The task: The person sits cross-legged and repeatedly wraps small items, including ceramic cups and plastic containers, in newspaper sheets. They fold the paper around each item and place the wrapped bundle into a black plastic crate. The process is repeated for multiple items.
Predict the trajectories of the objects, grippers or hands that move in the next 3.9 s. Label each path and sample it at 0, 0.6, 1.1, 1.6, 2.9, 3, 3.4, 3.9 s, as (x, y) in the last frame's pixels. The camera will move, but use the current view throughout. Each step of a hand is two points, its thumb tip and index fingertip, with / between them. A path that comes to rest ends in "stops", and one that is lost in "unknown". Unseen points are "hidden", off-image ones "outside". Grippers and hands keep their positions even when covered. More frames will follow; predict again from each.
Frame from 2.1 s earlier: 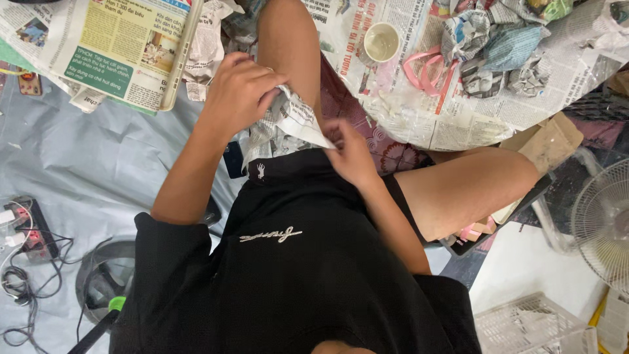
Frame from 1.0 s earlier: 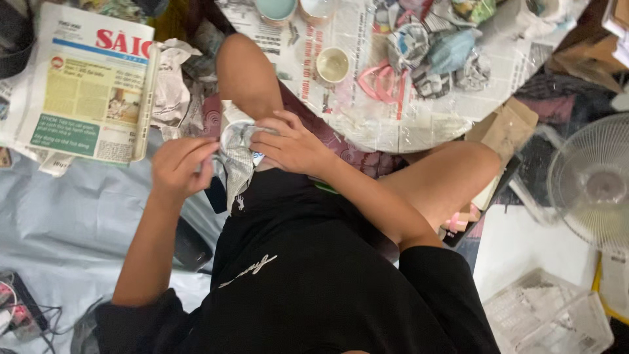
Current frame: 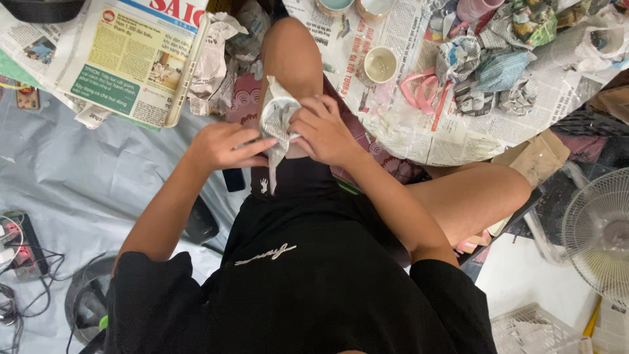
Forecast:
newspaper-wrapped cup: (278, 120) (281, 115) (285, 115) (281, 112) (279, 119) (282, 116) (331, 107) (471, 48)
left hand: (265, 158)/(277, 138) (271, 143)/(265, 135) (284, 152)/(281, 126) (278, 140)/(273, 130) (289, 142)/(285, 101) (292, 145)/(285, 103) (350, 137)/(342, 80) (481, 63)/(513, 5)
right hand: (293, 141)/(293, 128) (290, 140)/(294, 127) (296, 143)/(298, 129) (289, 153)/(284, 119) (301, 140)/(295, 129) (303, 140)/(298, 130) (358, 127)/(363, 118) (519, 119)/(525, 99)

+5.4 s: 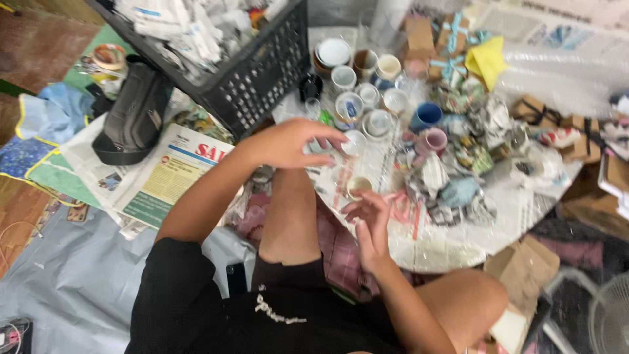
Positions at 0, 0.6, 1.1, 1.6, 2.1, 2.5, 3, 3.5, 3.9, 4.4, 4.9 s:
newspaper sheet with blue headline: hidden hidden hidden hidden hidden hidden hidden hidden (201, 16) (208, 32) (352, 221)
left hand: (330, 162)/(347, 139) (238, 24)/outside unknown
right hand: (358, 221)/(365, 194) (302, 208)/(303, 181) (297, 208)/(299, 185) (291, 214)/(295, 190) (285, 216)/(286, 192) (283, 217)/(283, 195) (279, 217)/(279, 198) (279, 220)/(279, 200) (282, 219)/(283, 198) (310, 203)/(313, 184) (364, 220)/(364, 215)

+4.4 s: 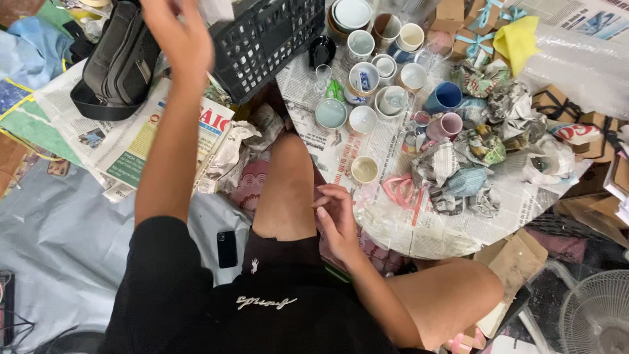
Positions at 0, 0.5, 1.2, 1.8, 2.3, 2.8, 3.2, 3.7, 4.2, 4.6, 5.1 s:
newspaper sheet with blue headline: (214, 10) (360, 231) (357, 233) (376, 234) (373, 236) (352, 240) (366, 236) (374, 211) (367, 209) (343, 202) (299, 217)
left hand: (208, 14)/(208, 13) (361, 220)/(368, 209) (351, 215)/(356, 210) (347, 237)/(352, 232) (373, 249)/(371, 240) (336, 215)/(344, 214) (360, 234)/(355, 198) (368, 228)/(370, 203) (362, 204)/(355, 177) (304, 191)/(292, 182) (257, 213)/(237, 183)
right hand: (317, 209)/(322, 190) (371, 228)/(372, 223) (356, 243)/(365, 223) (413, 224)/(393, 225) (417, 239)/(378, 219) (402, 224)/(385, 220) (385, 218)/(385, 224) (389, 223)/(386, 230) (403, 222)/(392, 215) (406, 222)/(398, 207) (360, 220)/(355, 221)

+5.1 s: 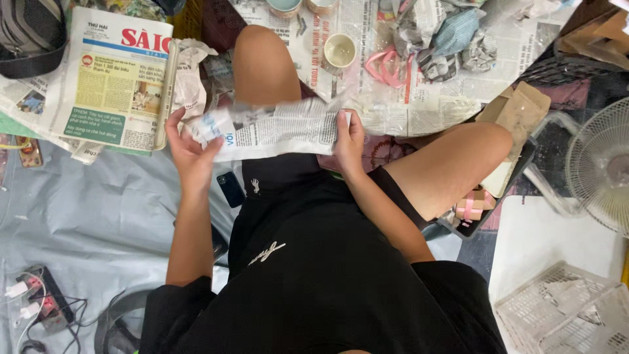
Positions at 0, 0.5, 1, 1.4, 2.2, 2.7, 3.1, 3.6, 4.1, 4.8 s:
newspaper sheet with blue headline: (270, 129) (267, 135) (265, 110) (263, 101) (261, 92) (244, 92) (237, 82) (238, 102) (278, 78) (259, 80)
pale teal ceramic cup: (284, 5) (284, 5) (284, 5) (284, 5) outside (283, 80) (271, 96) (269, 97) (282, 107) hidden
left hand: (221, 137)/(185, 108) (208, 116)/(200, 116) (290, 122)/(278, 89) (297, 122)/(296, 93) (291, 106)/(295, 94) (290, 122)/(285, 113) (201, 79)/(180, 60) (224, 100)/(208, 91) (281, 120)/(272, 94) (279, 119)/(270, 91)
right hand: (340, 114)/(335, 117) (328, 116)/(326, 117) (321, 113)/(321, 113) (347, 50)/(346, 38) (268, 8)/outside (278, 101)/(274, 48) (267, 121)/(265, 74) (268, 123)/(259, 79) (278, 121)/(271, 63) (277, 115)/(267, 83)

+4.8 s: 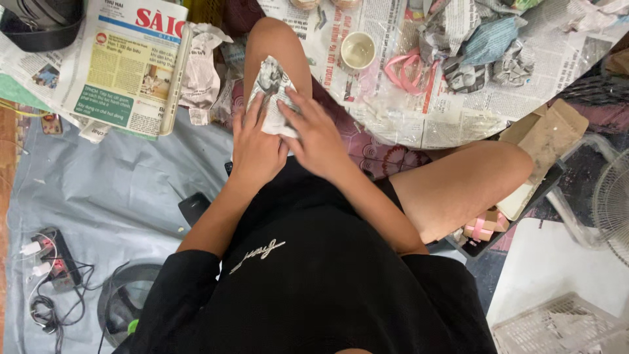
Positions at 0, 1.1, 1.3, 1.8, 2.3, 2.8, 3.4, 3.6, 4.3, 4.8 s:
newspaper sheet with blue headline: (273, 96) (280, 124) (281, 123) (274, 114) (269, 109) (267, 116) (261, 121) (260, 121) (276, 110) (279, 105)
left hand: (290, 137)/(284, 107) (278, 109)/(281, 92) (279, 109)/(283, 92) (283, 112)/(283, 94) (266, 116)/(262, 85) (256, 106)/(256, 93) (233, 137)/(242, 130) (240, 130)/(240, 129) (266, 109)/(266, 100) (262, 125)/(271, 106)
right hand: (288, 135)/(281, 102) (319, 132)/(302, 112) (315, 131)/(295, 122) (285, 119)/(286, 113) (280, 114)/(276, 91) (274, 126)/(264, 105) (276, 150)/(260, 104) (275, 150)/(261, 106) (276, 134)/(271, 107) (288, 129)/(274, 114)

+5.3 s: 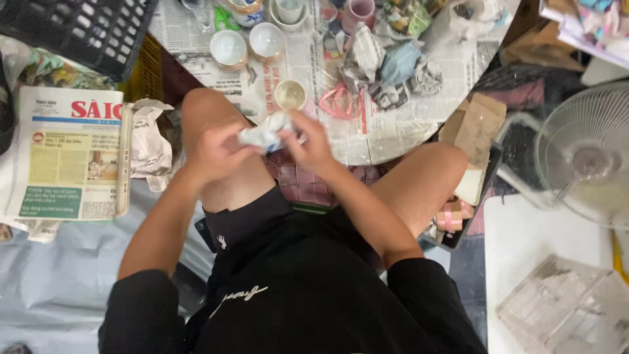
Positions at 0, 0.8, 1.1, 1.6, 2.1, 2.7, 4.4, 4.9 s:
newspaper sheet with blue headline: (267, 133) (444, 60) (421, 71) (419, 63) stops
left hand: (258, 151)/(250, 134) (380, 134)/(383, 124) (378, 155)/(384, 157) (375, 154)/(381, 162) (329, 107)/(336, 110) outside unknown
right hand: (276, 132)/(274, 115) (471, 55)/(457, 57) (444, 58)/(440, 64) (451, 56)/(459, 50) (377, 97)/(399, 72) (256, 151)/(250, 113) (191, 142)/(181, 122) (188, 146)/(177, 126)

